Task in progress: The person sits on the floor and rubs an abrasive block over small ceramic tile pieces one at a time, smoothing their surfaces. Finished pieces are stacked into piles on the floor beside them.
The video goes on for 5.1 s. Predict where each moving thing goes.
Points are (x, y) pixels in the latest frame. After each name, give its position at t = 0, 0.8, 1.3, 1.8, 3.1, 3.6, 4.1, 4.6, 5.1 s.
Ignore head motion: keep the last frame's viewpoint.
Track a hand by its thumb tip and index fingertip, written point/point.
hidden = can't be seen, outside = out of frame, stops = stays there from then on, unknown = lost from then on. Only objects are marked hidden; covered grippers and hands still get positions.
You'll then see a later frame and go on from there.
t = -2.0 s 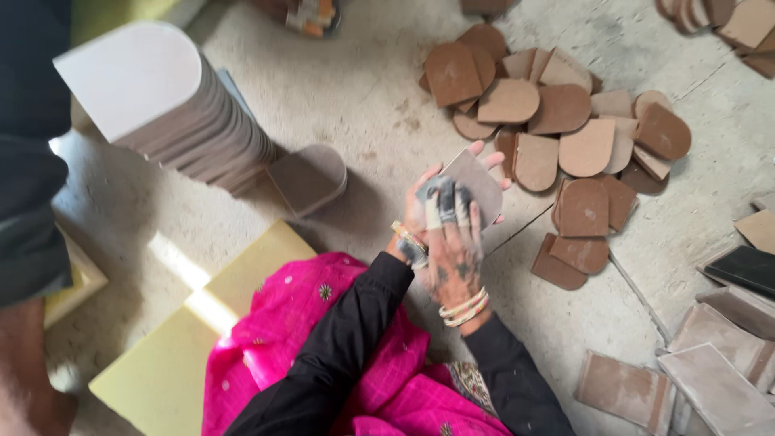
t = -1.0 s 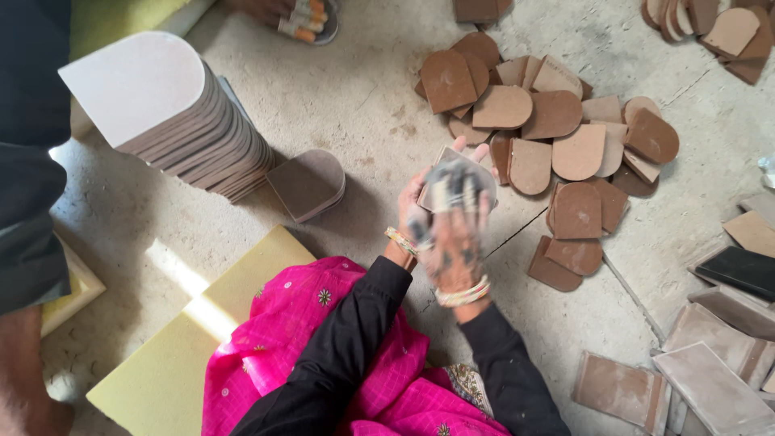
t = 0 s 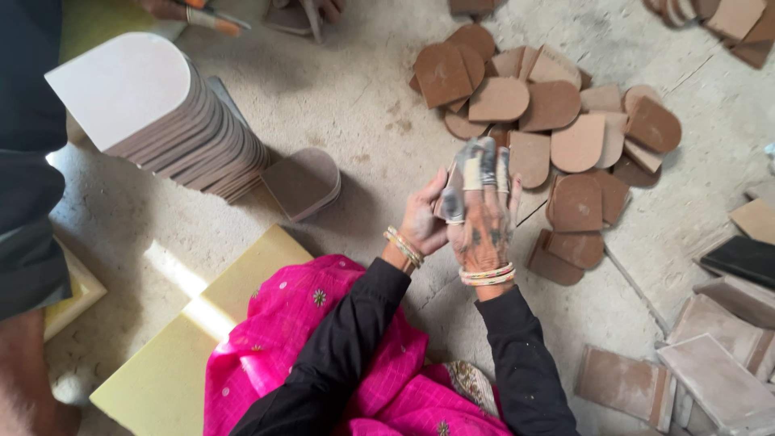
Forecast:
arch-shaped brown tile: (467, 189) (475, 200) (464, 182) (454, 188) (444, 170) (459, 180) (432, 180) (474, 173) (459, 172)
grey abrasive pad: (476, 157) (428, 182) (458, 165) (472, 145) (453, 180) (481, 160) (434, 183) (484, 154) (477, 168)
left hand: (441, 165)/(475, 154) (429, 163)/(480, 156) (434, 165)/(471, 167) (429, 164)/(462, 153) (412, 167)/(447, 124) (432, 167)/(463, 131) (393, 152)/(448, 147) (438, 175)/(461, 164) (429, 157)/(463, 134)
right hand: (445, 202)/(470, 161) (410, 223)/(429, 176) (438, 204)/(454, 162) (439, 199)/(461, 152) (432, 199)/(469, 161) (451, 193)/(476, 161) (419, 218)/(445, 180) (432, 214)/(464, 171) (441, 196)/(477, 154)

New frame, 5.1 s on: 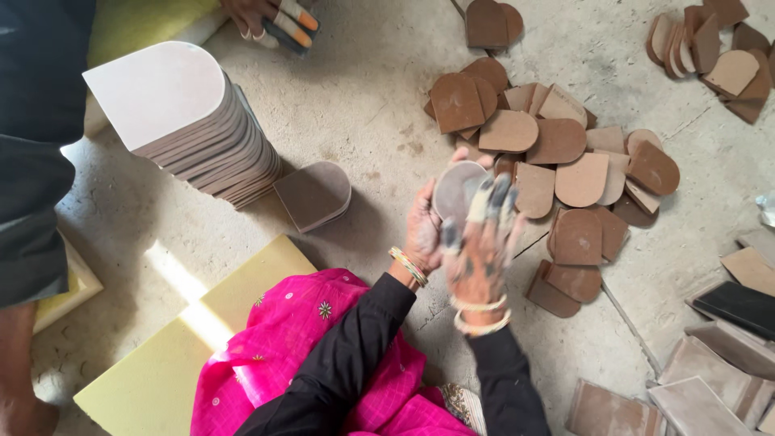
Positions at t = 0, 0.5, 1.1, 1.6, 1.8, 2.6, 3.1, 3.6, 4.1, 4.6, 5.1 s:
arch-shaped brown tile: (465, 197) (470, 198) (471, 198) (481, 210) (473, 202) (465, 194) (480, 208) (488, 258) (457, 267) (463, 273) (460, 305)
grey abrasive pad: (484, 195) (458, 199) (485, 206) (471, 200) (487, 207) (470, 208) (515, 239) (516, 256) (477, 271) (484, 276) (475, 297)
left hand: (437, 180)/(472, 161) (432, 181)/(471, 165) (447, 177)/(484, 161) (458, 182)/(492, 172) (445, 179)/(484, 171) (435, 175)/(473, 162) (428, 171)/(490, 171) (478, 260)/(481, 236) (454, 281)/(455, 268) (458, 286)/(468, 276) (473, 321)/(486, 291)
right hand: (447, 219)/(485, 181) (425, 230)/(459, 187) (446, 231)/(481, 188) (438, 235)/(473, 189) (444, 231)/(474, 192) (435, 233)/(478, 191) (546, 234)/(516, 217) (518, 266)/(506, 257) (482, 292)/(486, 265) (489, 311)/(489, 281) (483, 334)/(480, 312)

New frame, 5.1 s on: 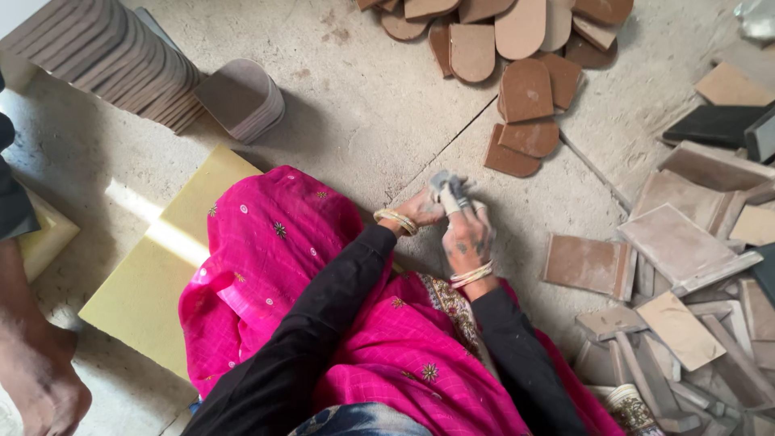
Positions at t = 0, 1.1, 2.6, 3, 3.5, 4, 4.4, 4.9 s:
arch-shaped brown tile: (436, 200) (453, 193) (424, 189) (428, 190) (420, 200) (450, 202) stops
grey abrasive pad: (447, 187) (471, 187) (438, 187) (485, 200) (429, 194) (471, 213) (468, 208) (474, 213)
left hand: (451, 211)/(460, 181) (448, 209)/(471, 182) (434, 210)/(447, 186) (424, 205)/(430, 189) (424, 218)/(433, 207) (454, 212)/(465, 197) (453, 220)/(459, 202) (451, 217)/(462, 187)
right hand: (461, 220)/(453, 200) (471, 227)/(472, 213) (444, 223)/(444, 187) (483, 228)/(487, 198) (437, 225)/(436, 198) (474, 237)/(475, 213) (483, 239)/(476, 212) (478, 248)/(477, 245)

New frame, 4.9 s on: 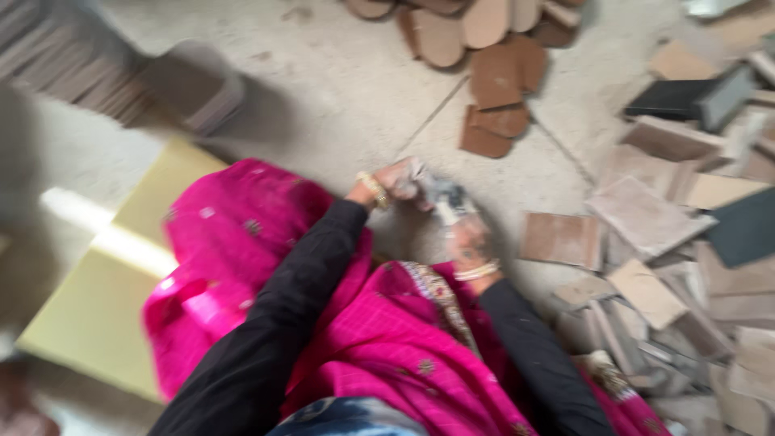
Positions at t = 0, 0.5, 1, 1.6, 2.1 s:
arch-shaped brown tile: (427, 188) (399, 179) (418, 184) (429, 186) (427, 176)
grey abrasive pad: (448, 196) (419, 194) (437, 189) (454, 190) (443, 183)
left hand: (425, 202)/(434, 171) (401, 196)/(413, 193) (418, 192)/(429, 167) (427, 202)/(432, 188) (428, 190)/(433, 186)
right hand: (454, 231)/(453, 228) (426, 216)/(416, 192) (445, 221)/(436, 195) (464, 216)/(456, 196) (454, 215)/(449, 185)

